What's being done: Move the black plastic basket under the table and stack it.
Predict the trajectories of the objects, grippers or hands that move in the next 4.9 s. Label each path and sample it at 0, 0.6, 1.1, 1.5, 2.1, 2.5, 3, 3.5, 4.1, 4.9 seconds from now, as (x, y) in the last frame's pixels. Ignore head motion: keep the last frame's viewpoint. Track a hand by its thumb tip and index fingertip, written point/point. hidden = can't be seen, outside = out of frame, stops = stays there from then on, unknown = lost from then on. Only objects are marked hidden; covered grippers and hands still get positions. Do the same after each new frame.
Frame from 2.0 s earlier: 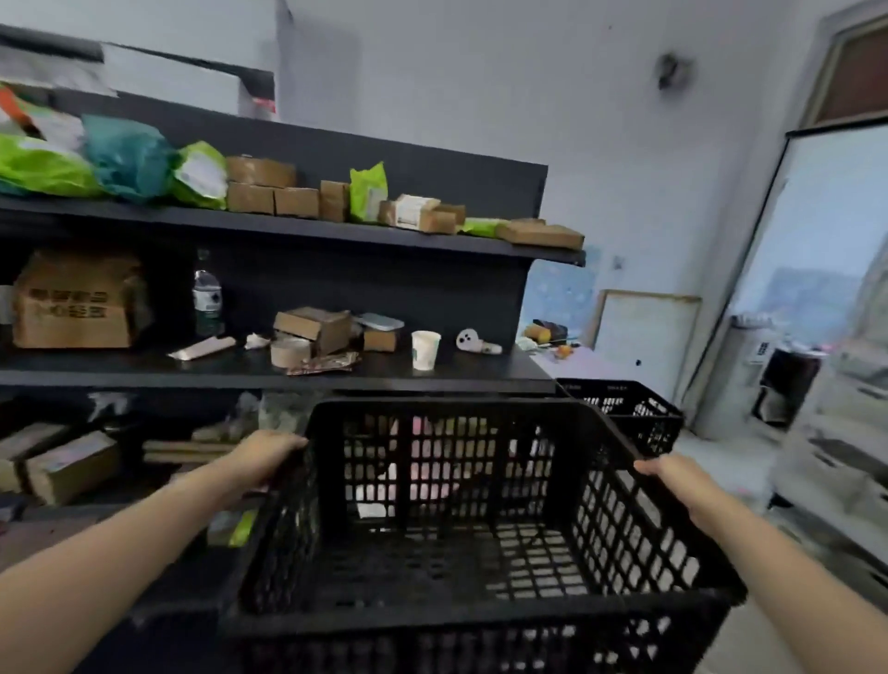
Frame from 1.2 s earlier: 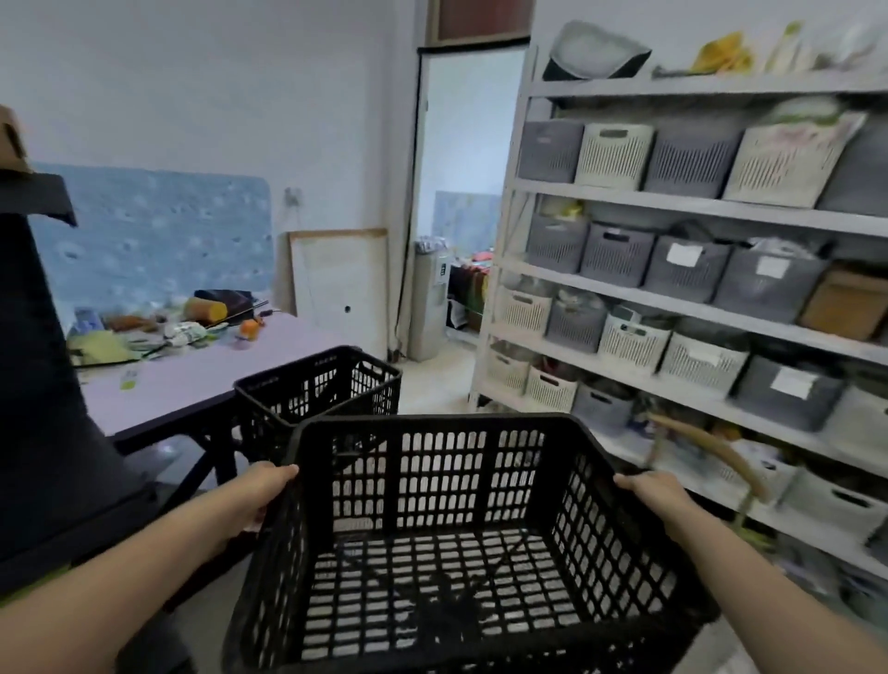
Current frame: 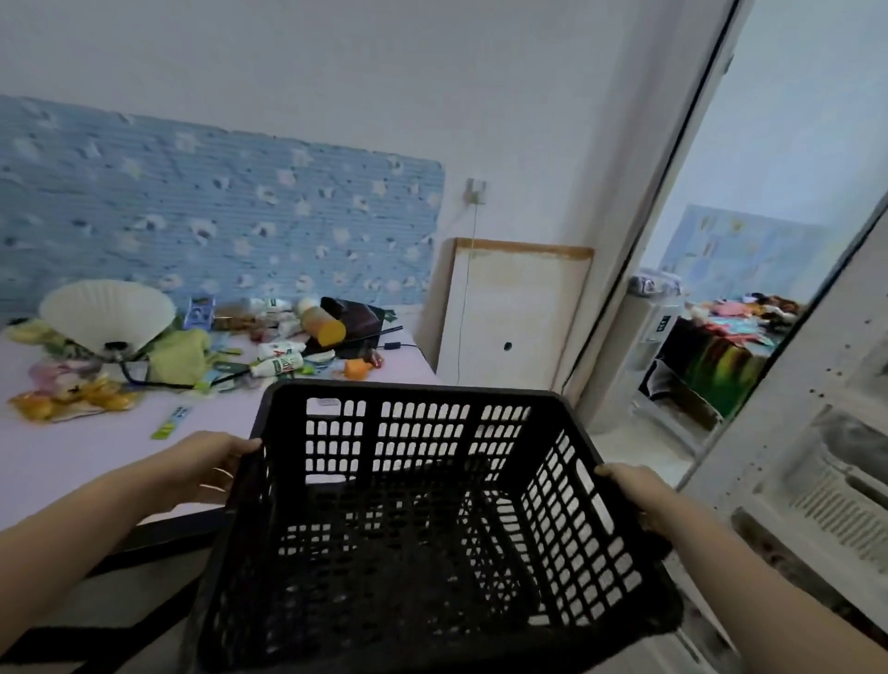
black plastic basket: (423, 535) (405, 491) (428, 492) (427, 515) (455, 566) (434, 580) outside outside outside outside
left hand: (260, 447)/(254, 470) (181, 478)/(168, 497) (237, 454)/(243, 473) (249, 505)/(260, 540) (191, 637)/(237, 613) outside outside outside outside outside
right hand: (598, 475)/(601, 492) (520, 397)/(529, 421) (526, 407)/(531, 434) (550, 435)/(547, 461) (595, 517)/(571, 513) (540, 589)/(545, 563) (537, 587)/(548, 564) (522, 594)/(524, 577) (523, 598)/(521, 590) (497, 647)/(504, 608)

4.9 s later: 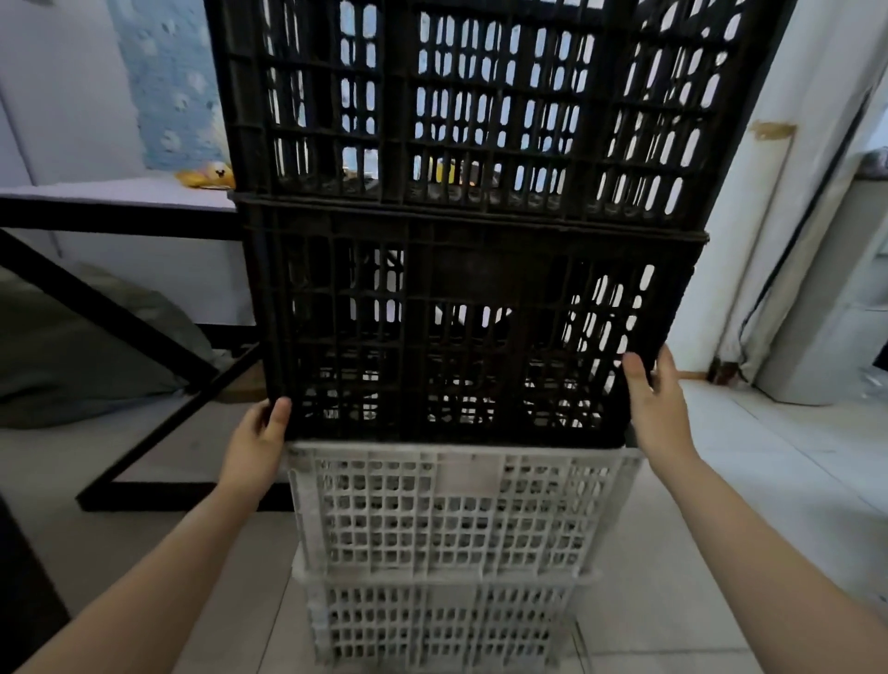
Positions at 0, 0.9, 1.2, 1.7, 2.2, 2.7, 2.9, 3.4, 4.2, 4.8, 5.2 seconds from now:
left hand: (286, 397)/(281, 400) (289, 403)/(281, 405) (303, 403)/(289, 406) (304, 397)/(291, 394) (290, 401)/(299, 402) (296, 413)/(279, 402) (322, 458)/(302, 443) (332, 588)/(297, 554) (330, 573)/(312, 546) (321, 572)/(314, 550) (323, 565)/(321, 544)
right hand: (629, 349)/(645, 330) (622, 396)/(632, 441) (631, 402)/(648, 449) (633, 403)/(634, 412) (627, 408)/(629, 410) (612, 437)/(668, 433) (595, 468)/(625, 460) (557, 565)/(580, 555) (571, 588)/(586, 564) (567, 577)/(594, 561) (562, 567)/(593, 552)

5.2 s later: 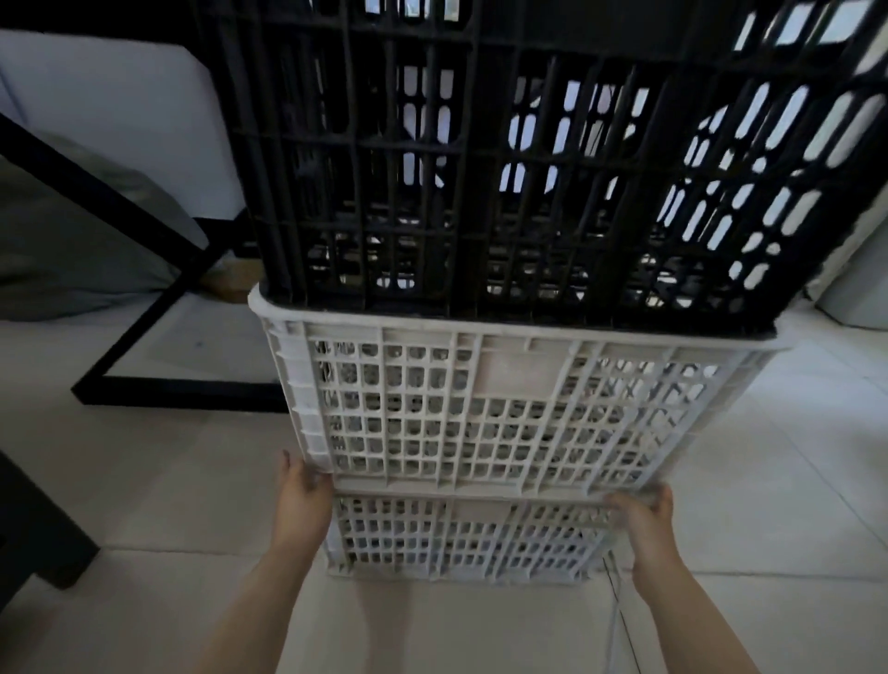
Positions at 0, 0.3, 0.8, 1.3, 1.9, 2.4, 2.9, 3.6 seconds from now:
left hand: (327, 470)/(324, 447) (332, 483)/(338, 465) (275, 273)/(245, 231) (313, 273)/(267, 253) (335, 271)/(268, 260) (336, 273)/(255, 241) (335, 275)/(258, 213) (324, 303)/(282, 274)

